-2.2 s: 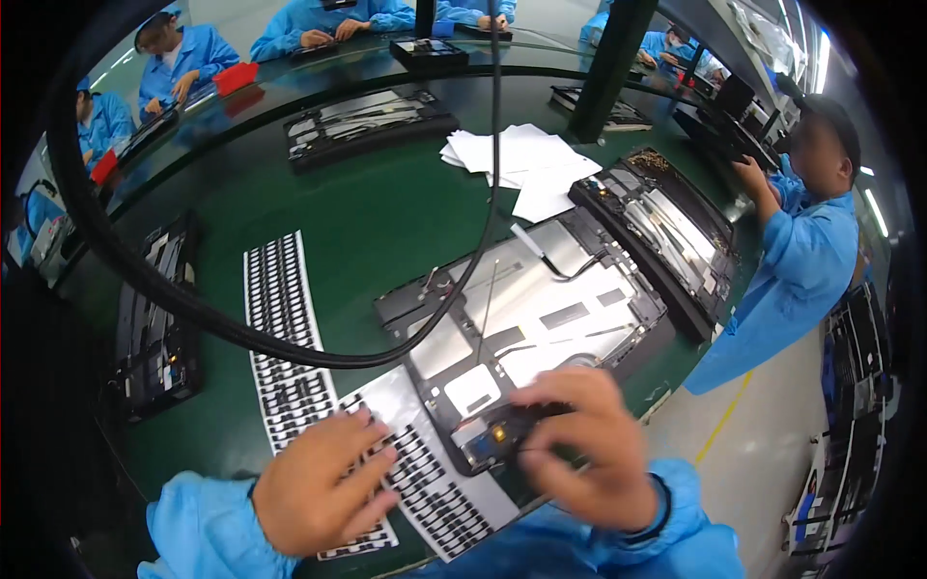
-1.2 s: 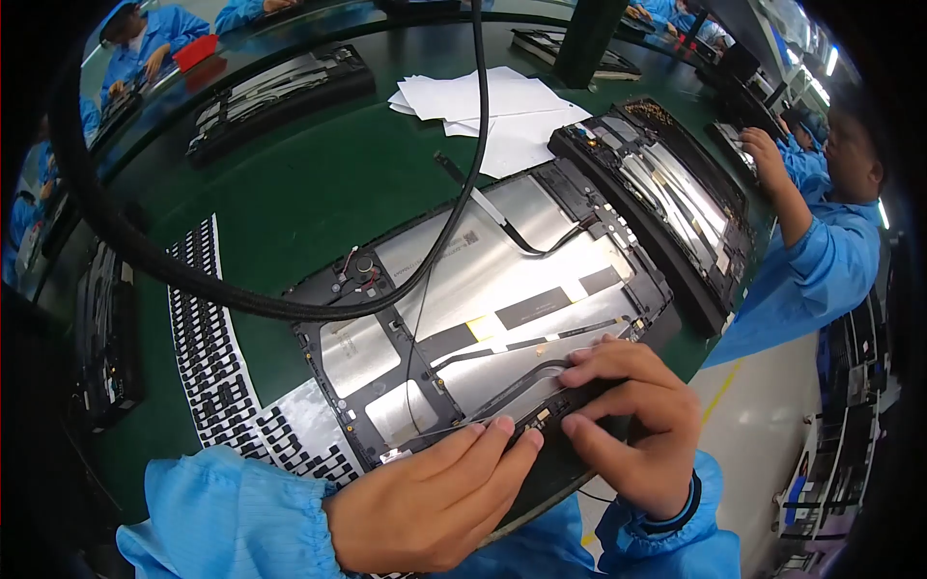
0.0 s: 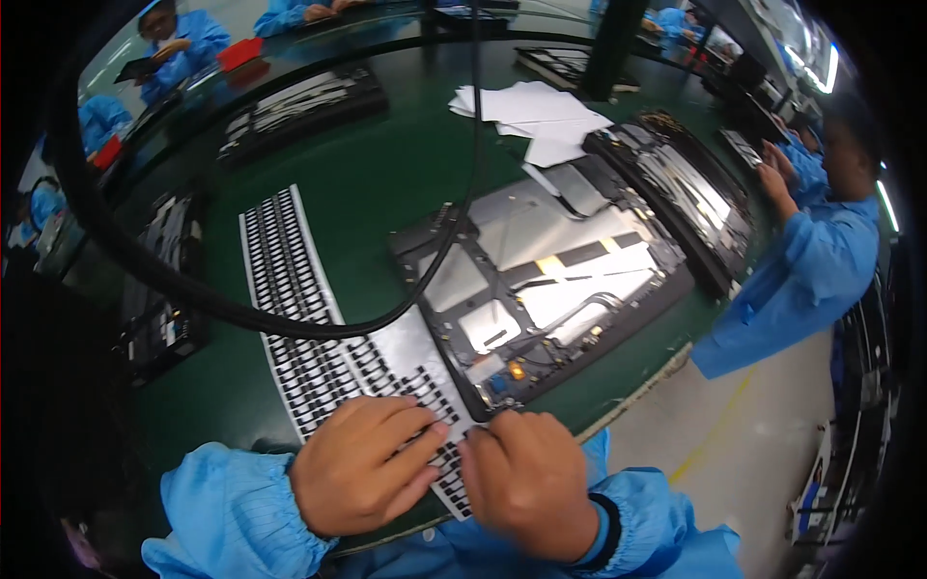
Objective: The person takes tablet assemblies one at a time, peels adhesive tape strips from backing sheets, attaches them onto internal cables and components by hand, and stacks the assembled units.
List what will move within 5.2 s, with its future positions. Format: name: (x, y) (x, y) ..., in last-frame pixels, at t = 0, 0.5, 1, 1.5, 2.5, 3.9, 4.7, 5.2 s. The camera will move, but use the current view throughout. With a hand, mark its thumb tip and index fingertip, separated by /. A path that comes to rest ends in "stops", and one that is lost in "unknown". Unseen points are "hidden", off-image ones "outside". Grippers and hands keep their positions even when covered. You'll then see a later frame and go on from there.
tablet assembly on black foam pad: (539, 282) (539, 282) (550, 252) (547, 253) (541, 278) (174, 262) (201, 267) (189, 265)
tablet assembly on black foam pad: (301, 110) (301, 110) (301, 110) (301, 110) (301, 110) (229, 151) (436, 39) (549, 257)
short backing sheet of black tape strips: (416, 398) (448, 406) hidden hidden (368, 402) stops
left hand: (429, 475)/(446, 437) (425, 490)/(454, 455) (596, 365)/(619, 334) (617, 355)/(639, 326) (493, 256)/(480, 228) (166, 297)/(141, 287) (149, 316)/(148, 278) (138, 322)/(136, 304)
right hand: (475, 452)/(480, 446) (615, 406)/(619, 401) (662, 306)/(668, 299) (658, 305)/(665, 298) (625, 380)/(660, 331) (248, 142)/(274, 126) (586, 16)/(570, 16) (653, 230)/(643, 202)

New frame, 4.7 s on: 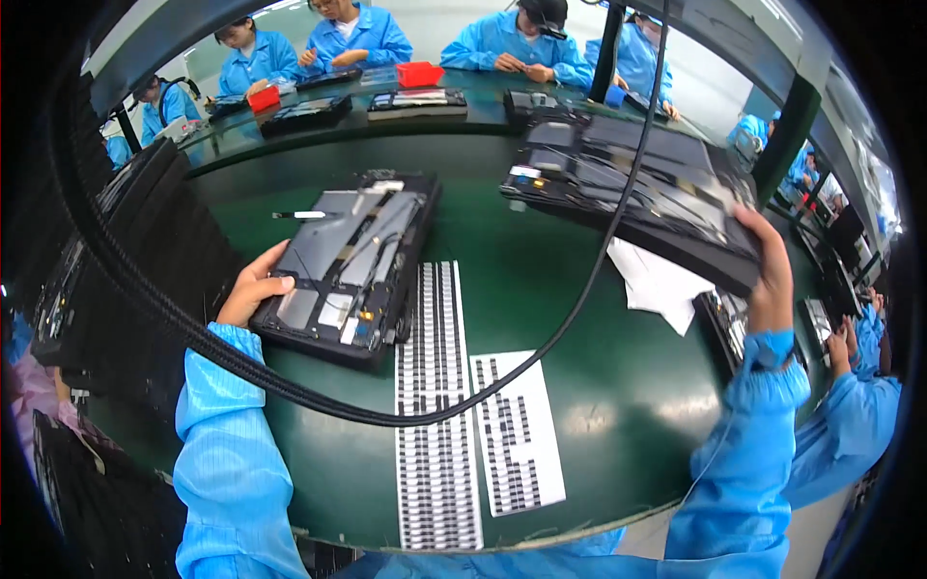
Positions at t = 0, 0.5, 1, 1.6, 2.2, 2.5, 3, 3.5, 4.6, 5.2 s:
tablet assembly on black foam pad: (348, 263) (340, 258) (342, 270) (313, 252) (316, 262) (307, 253) (302, 248) stops
tablet assembly on black foam pad: (630, 185) (642, 385) (659, 368) (659, 368) (659, 368) (659, 368) (659, 368) (651, 391) (655, 385) (660, 368)
short backing sheet of black tape strips: (516, 431) (516, 431) (516, 431) (516, 431) (516, 431) (516, 431) (516, 431) (516, 436) (519, 398) (519, 398)
long backing sheet of black tape strips: (436, 405) (436, 405) (436, 405) (417, 383) (427, 374) stops
left hand: (288, 283)/(293, 246) (278, 284)/(275, 263) (278, 257)/(289, 240) (277, 261)/(273, 252) (269, 258)/(274, 240) (270, 260)/(271, 232) (250, 236)/(244, 211) (502, 470)/(515, 425) (573, 355)/(572, 304) (597, 475)/(628, 456)
right hand: (738, 210)/(726, 202) (721, 387)/(722, 362) (365, 237)/(398, 224) (380, 360)/(384, 306) (318, 251)/(378, 217) (332, 224)/(358, 219) (435, 261)/(449, 215) (554, 464)/(559, 445) (574, 502)/(578, 496) (661, 453)/(669, 449)

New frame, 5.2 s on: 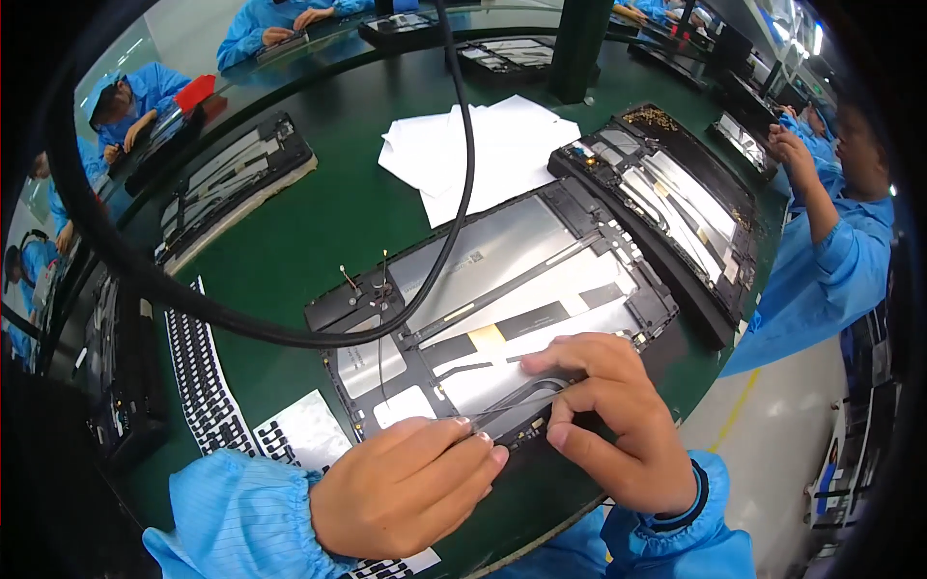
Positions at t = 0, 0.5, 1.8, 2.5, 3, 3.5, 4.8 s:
tablet assembly on black foam pad: (490, 318) (493, 314) (503, 339) (503, 339) (523, 299) (524, 297) (562, 325)
short backing sheet of black tape strips: (311, 441) (311, 441) (371, 486) (350, 489) hidden hidden (377, 459)
left hand: (472, 486)/(498, 457) (477, 497)/(505, 461) (376, 533)/(409, 511) (361, 551)/(366, 509) (555, 445)/(582, 406) (552, 451)/(579, 410) (526, 338)/(548, 297)
right hand: (555, 434)/(562, 428) (554, 434)/(560, 424) (489, 531)/(481, 523) (616, 459)/(629, 454) (646, 351)/(647, 354) (640, 354)/(643, 355) (650, 432)/(668, 405)

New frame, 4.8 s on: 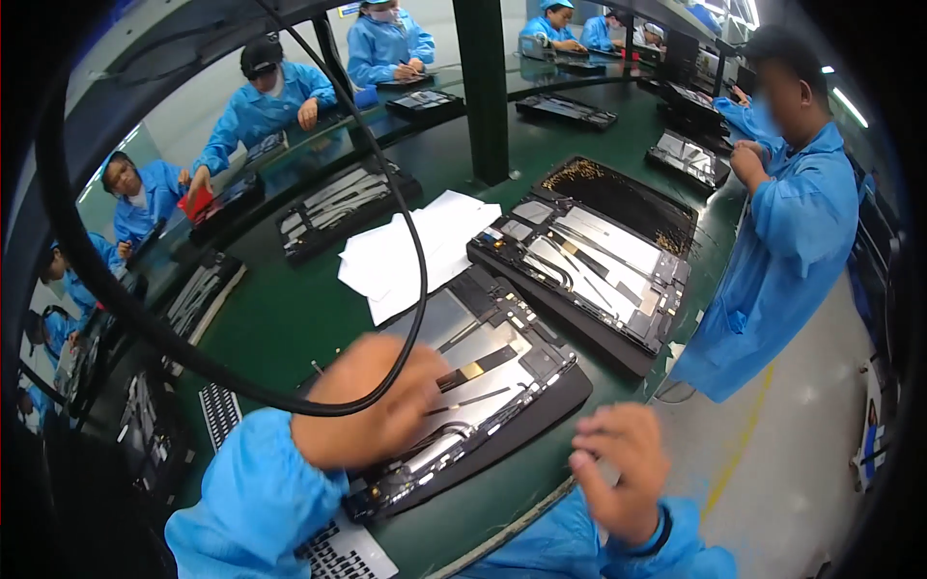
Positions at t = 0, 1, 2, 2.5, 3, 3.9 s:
tablet assembly on black foam pad: (456, 388) (152, 394) (172, 433) (172, 412) (166, 404) (162, 432)
tablet assembly on beige foam pad: (203, 300) (203, 300) (181, 297) (483, 182) (620, 229) (591, 238)
left hand: (426, 401)/(441, 368) (138, 404)/(130, 391) (148, 458)/(138, 449) (138, 428)/(132, 425) (138, 418)/(132, 414) (136, 458)/(143, 448)
right hand: (568, 468)/(576, 441) (161, 384)/(173, 319) (193, 254)/(195, 246) (589, 149)/(574, 153) (682, 273)/(709, 264) (154, 382)/(180, 367)

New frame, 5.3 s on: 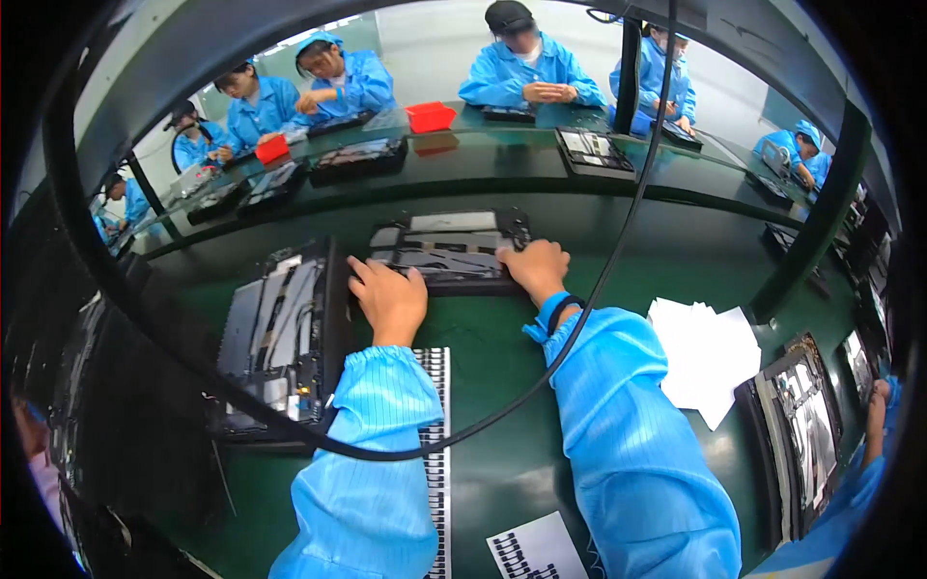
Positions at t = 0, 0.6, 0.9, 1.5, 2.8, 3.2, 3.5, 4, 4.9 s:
tablet assembly on black foam pad: (449, 250) (526, 213) (634, 275) (660, 479) (630, 513) (630, 513) (630, 513) (630, 513) (631, 499)
short backing sheet of black tape strips: (536, 553) (536, 553) (545, 558) (496, 570) (486, 574) (474, 573) (481, 578) (476, 578) (469, 530)
left hand: (407, 273)/(365, 255) (488, 504)/(481, 460) outside outside outside/(477, 567) outside/(459, 555) outside/(459, 557) outside/(455, 556) outside
right hand: (503, 255)/(527, 259) (620, 207)/(608, 206) (769, 294)/(741, 284) (754, 497)/(757, 490) (504, 574)/(509, 564) (472, 566)/(487, 554) (489, 562)/(495, 554) (484, 560)/(492, 561) (644, 578)/(649, 578)

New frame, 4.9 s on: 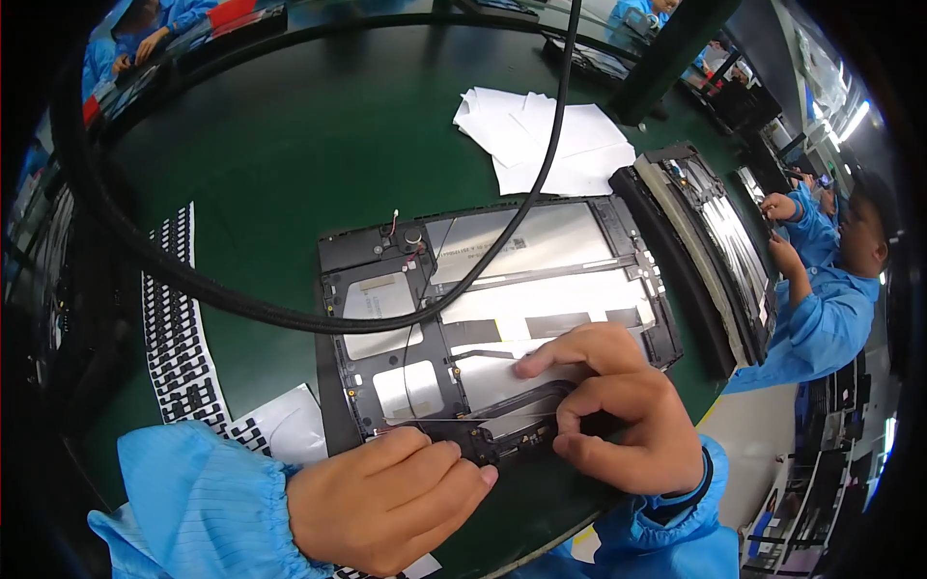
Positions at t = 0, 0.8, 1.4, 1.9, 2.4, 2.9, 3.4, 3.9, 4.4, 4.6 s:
tablet assembly on black foam pad: (495, 326) (495, 325) (489, 329) (506, 316) (506, 316) (508, 308) stops
short backing sheet of black tape strips: (285, 431) (285, 431) (285, 431) (342, 488) (334, 465) hidden hidden hidden hidden hidden
left hand: (437, 500)/(482, 472) (465, 504)/(494, 477) (463, 494)/(514, 475) (380, 552)/(417, 533) (345, 529)/(362, 515) (566, 472)/(607, 437) (566, 464)/(604, 420) (591, 460)/(623, 415) (579, 445)/(614, 410) (589, 452)/(618, 412)
right hand: (568, 445)/(575, 444) (581, 441)/(588, 429) (558, 450)/(561, 434) (513, 515)/(510, 501) (389, 552)/(393, 549) (677, 394)/(680, 390) (639, 401)/(641, 392) stops

